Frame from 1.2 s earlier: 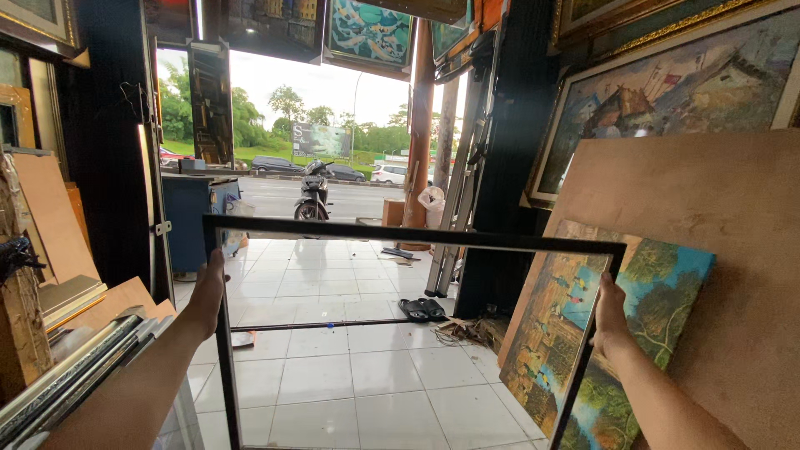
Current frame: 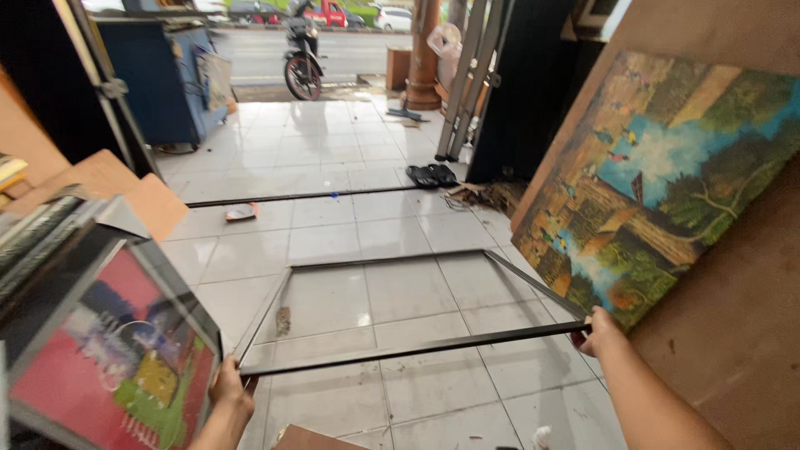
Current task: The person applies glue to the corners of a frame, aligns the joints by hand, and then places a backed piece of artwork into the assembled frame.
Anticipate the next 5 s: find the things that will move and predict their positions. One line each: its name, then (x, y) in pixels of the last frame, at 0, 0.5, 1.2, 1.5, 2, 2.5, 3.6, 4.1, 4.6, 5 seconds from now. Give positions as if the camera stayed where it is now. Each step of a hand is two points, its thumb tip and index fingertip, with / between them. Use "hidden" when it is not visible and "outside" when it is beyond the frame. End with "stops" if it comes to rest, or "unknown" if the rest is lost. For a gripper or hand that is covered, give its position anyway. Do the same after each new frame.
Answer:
black rectangular picture frame: (402, 300) (400, 334) (407, 318) (407, 318) (407, 318) (407, 318) (407, 318) (393, 349) (394, 344) (396, 343)
landscape canvas painting on wooden stretcher: (650, 181) (650, 181) (649, 198) (647, 190) (631, 194) (462, 188) (396, 326) (390, 339) (395, 336) (397, 336)
left hand: (236, 356)/(234, 357) (261, 418)/(255, 427) (465, 239)/(456, 234) (557, 231)/(549, 225) (539, 252)/(532, 245) (409, 167)/(406, 175) (276, 412)/(263, 420) (266, 428)/(249, 440) (263, 427)/(250, 427) (263, 432)/(247, 436)
right hand: (595, 305)/(589, 317) (602, 356)/(580, 384) (685, 233)/(702, 238) (699, 226)/(746, 225) (660, 236)/(675, 225) (508, 268)/(507, 248) (454, 381)/(459, 367) (543, 382)/(553, 376) (546, 377)/(549, 368) (549, 382)/(551, 374)

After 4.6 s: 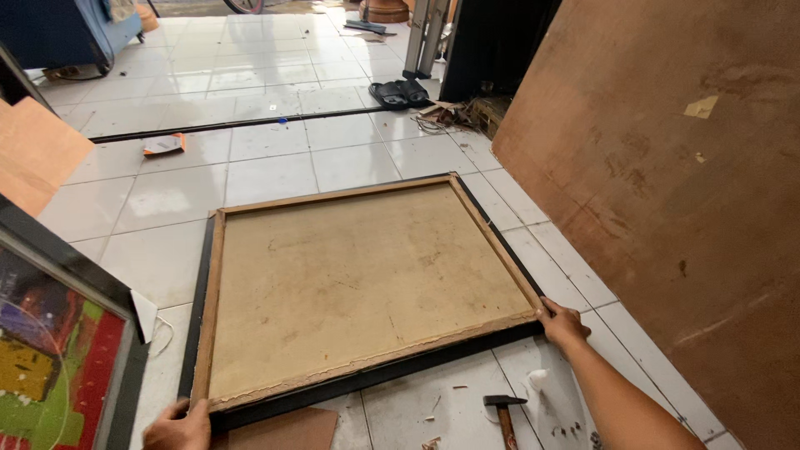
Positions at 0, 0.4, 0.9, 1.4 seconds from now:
left hand: (202, 398)/(187, 398) (205, 401)/(185, 408) (198, 425)/(180, 416) (195, 430)/(185, 419)
right hand: (537, 308)/(539, 298) (542, 314)/(543, 304) (369, 370)/(360, 345) (309, 388)/(299, 372)

